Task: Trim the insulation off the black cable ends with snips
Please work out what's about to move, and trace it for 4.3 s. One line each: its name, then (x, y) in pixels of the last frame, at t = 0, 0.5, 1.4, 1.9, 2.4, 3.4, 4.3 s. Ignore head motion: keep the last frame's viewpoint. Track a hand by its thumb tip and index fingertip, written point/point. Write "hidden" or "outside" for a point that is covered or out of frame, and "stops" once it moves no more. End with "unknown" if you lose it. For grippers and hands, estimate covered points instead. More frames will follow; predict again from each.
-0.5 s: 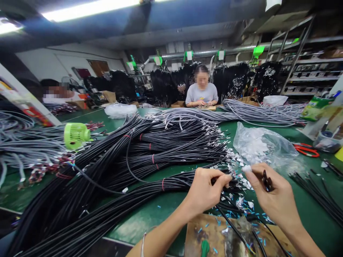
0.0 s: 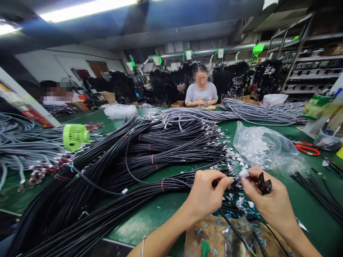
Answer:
small dark snips: (264, 185) (253, 180) (270, 188) (267, 194) (262, 201) (269, 188) (293, 185)
left hand: (230, 177)/(231, 190) (230, 177)/(232, 188) (229, 177)/(231, 184) (228, 176)/(230, 192) (230, 177)/(230, 190) (231, 180)/(230, 188) (227, 181)/(228, 180)
right hand: (242, 178)/(241, 181) (240, 176)/(239, 180) (248, 177)/(248, 171) (244, 181)/(246, 171) (244, 180)/(247, 171) (241, 179)/(244, 167) (270, 166)/(268, 159)

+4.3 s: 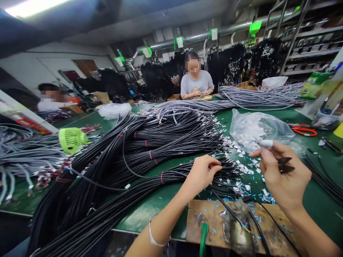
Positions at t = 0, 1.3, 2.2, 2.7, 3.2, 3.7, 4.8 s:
small dark snips: (284, 166) (250, 170) (247, 170) (239, 193) (256, 185) (249, 195) (247, 166)
black cable: hidden (210, 171) (212, 171) (215, 176) (211, 179) (213, 183) (212, 172)
left hand: (222, 168)/(224, 167) (218, 164)/(225, 169) (221, 160)/(217, 180) (224, 172)/(221, 177) (221, 173)/(221, 182) (224, 178)/(214, 186) (230, 174)/(223, 179)
right hand: (262, 150)/(260, 143) (233, 167)/(234, 158) (235, 167)/(230, 162) (242, 179)/(231, 178) (237, 180)/(234, 182) (242, 189)/(238, 198) (228, 176)/(228, 183)

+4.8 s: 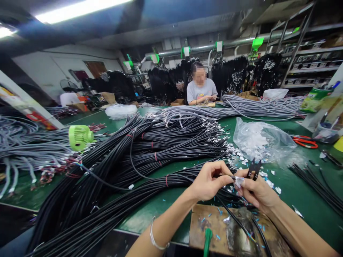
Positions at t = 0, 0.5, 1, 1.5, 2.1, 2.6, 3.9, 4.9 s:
small dark snips: (254, 172) (276, 164) (260, 180) (257, 167) (250, 180) (250, 179) (251, 175) (252, 176)
left hand: (238, 178)/(231, 184) (227, 164)/(232, 170) (230, 170)/(232, 174) (233, 172)/(238, 161) (222, 178)/(237, 184) (226, 173)/(236, 165) (233, 173)/(233, 175) (231, 172)/(234, 182)
right hand: (236, 180)/(234, 188) (255, 160)/(261, 172) (240, 171)/(239, 173) (236, 169)/(237, 174) (236, 179)/(230, 169) (239, 177)/(232, 170) (239, 170)/(241, 176) (241, 171)/(241, 175)

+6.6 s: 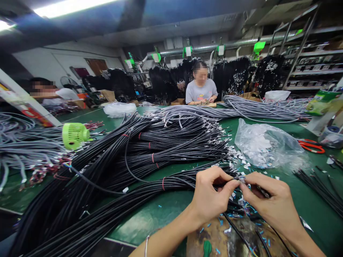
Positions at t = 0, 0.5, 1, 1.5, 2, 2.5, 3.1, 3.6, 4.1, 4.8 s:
small dark snips: (262, 191) (265, 195) (265, 183) (260, 192) (258, 191) (260, 192) (271, 195) (261, 195) (258, 188) (263, 186)
left hand: (237, 180)/(233, 187) (237, 183)/(233, 192) (235, 184)/(233, 192) (230, 179)/(229, 185) (225, 177)/(232, 176) (228, 176)/(231, 187) (234, 185)/(235, 190) (231, 183)/(234, 190) (233, 181)/(237, 188) (235, 184)/(237, 192)
right hand: (242, 184)/(243, 190) (245, 184)/(246, 185) (241, 179)/(240, 186) (242, 185)/(233, 177) (240, 181)/(233, 176) (245, 184)/(239, 181) (244, 187)/(247, 186) (244, 189)/(243, 193) (244, 184)/(243, 188) (240, 184)/(244, 192)

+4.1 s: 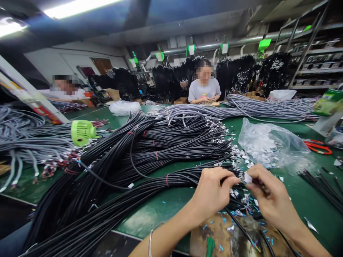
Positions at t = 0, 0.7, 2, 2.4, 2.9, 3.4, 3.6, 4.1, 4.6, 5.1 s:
small dark snips: (262, 187) (267, 185) (274, 193) (272, 194) (274, 183) (277, 179) (280, 183) (281, 187) (281, 177) (285, 187)
black cable: (224, 181) (224, 183) (227, 187) (228, 187) (230, 183) (229, 183) (230, 182) (228, 179) (230, 184) hidden
left hand: (236, 179)/(241, 187) (238, 183)/(240, 191) (237, 181)/(239, 188) (237, 181)/(238, 189) (239, 182)/(243, 175) (239, 179)/(251, 170) (240, 179)/(249, 170) (244, 181)/(248, 172) (240, 191)/(245, 185) (242, 171)/(247, 172)
right hand: (248, 183)/(247, 186) (244, 183)/(248, 191) (250, 182)/(250, 185) (249, 183)/(248, 182) (247, 177)/(247, 183) (247, 179)/(243, 168) (247, 178)/(248, 166) (250, 178)/(246, 165) (262, 167)/(255, 165) (259, 175)/(259, 179)

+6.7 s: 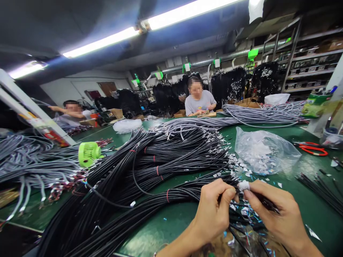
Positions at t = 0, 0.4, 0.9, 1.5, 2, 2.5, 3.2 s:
small dark snips: (266, 202) (270, 202) (269, 202) (272, 199) (245, 189) (241, 189) (238, 191)
black cable: (225, 194) (227, 197) (225, 197) (226, 197) (216, 191) (215, 190) (218, 192)
left hand: (233, 188)/(238, 206) (235, 194)/(239, 195) (234, 193)/(237, 196) (228, 193)/(234, 196) (216, 184)/(225, 187) (215, 184)/(225, 187) (218, 186)/(226, 190)
right hand: (247, 192)/(244, 193) (249, 192)/(246, 192) (248, 193)/(244, 193) (246, 188)/(245, 199) (246, 194)/(240, 185) (250, 196)/(239, 188) (244, 195)/(236, 188)

